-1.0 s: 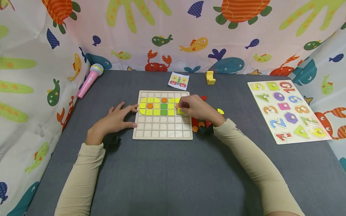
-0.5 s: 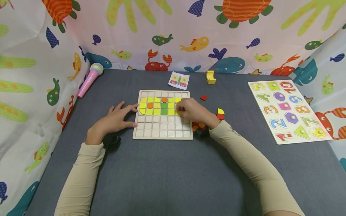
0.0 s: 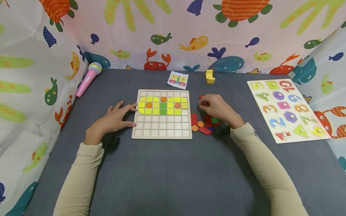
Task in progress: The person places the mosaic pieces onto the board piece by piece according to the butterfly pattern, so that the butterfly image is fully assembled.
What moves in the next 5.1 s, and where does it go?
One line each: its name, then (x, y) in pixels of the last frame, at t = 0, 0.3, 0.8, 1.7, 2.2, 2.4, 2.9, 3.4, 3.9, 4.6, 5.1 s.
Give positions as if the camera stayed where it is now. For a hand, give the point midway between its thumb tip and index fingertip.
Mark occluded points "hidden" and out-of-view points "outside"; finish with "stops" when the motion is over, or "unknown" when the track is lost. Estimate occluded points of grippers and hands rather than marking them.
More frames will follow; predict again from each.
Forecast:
yellow quarter-circle tile: (221, 111) (222, 112) (223, 112) (190, 109) (184, 111) stops
red quarter-circle tile: (201, 97) (201, 97) (201, 97) (201, 97) (201, 97) (201, 97) (201, 97) (201, 97) (203, 98) (172, 100) (146, 113)
right hand: (200, 107) (216, 108) (223, 112) (192, 108) (186, 110) (186, 110) (187, 109) (204, 94) (204, 97) (173, 98) (148, 111)

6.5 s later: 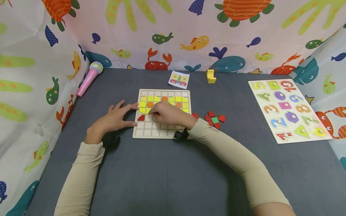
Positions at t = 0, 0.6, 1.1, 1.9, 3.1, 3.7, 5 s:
red square tile: (195, 115) (195, 115) (195, 115) (174, 109) (148, 118) stops
right hand: (152, 116) (190, 113) (197, 117) (175, 108) (150, 116) (152, 122) (197, 123)

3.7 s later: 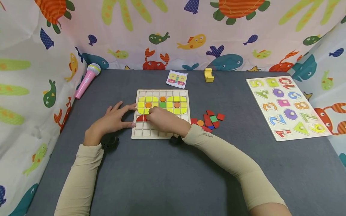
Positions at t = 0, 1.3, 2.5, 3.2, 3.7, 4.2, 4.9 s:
red square tile: (194, 121) (194, 121) (156, 118) stops
right hand: (150, 122) (196, 122) (159, 116) (155, 120) (165, 119) (189, 114) (215, 119)

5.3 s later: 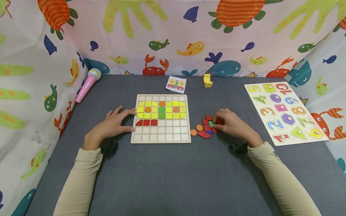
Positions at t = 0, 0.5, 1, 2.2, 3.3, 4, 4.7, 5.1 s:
green square tile: (211, 124) (213, 122) (189, 117) (161, 122) stops
red square tile: (220, 121) (220, 121) (220, 121) (220, 121) hidden (224, 120) (188, 109) (171, 119)
right hand: (214, 124) (214, 122) (191, 117) (163, 122) (206, 119) (222, 120) (189, 109) (171, 117)

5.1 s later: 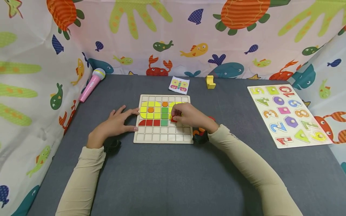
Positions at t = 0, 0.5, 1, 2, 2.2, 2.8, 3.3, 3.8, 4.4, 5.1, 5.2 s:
red square tile: hidden hidden hidden (208, 128) (208, 129) (211, 126) (193, 119) (179, 122) stops
right hand: (174, 117) (171, 121) (175, 127) (208, 129) (208, 129) (212, 125) (194, 118) (179, 120) (179, 127) (205, 116) (208, 116)

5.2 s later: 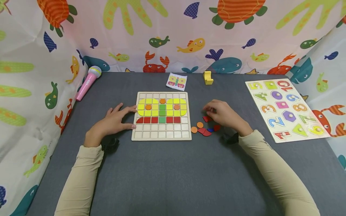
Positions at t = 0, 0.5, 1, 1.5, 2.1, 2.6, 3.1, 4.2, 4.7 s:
red quarter-circle tile: (211, 114) (211, 114) (214, 108) (196, 111) (184, 119) stops
right hand: (206, 112) (212, 114) (215, 107) (197, 110) (184, 118) (185, 120) (200, 115) (211, 120) (208, 117)

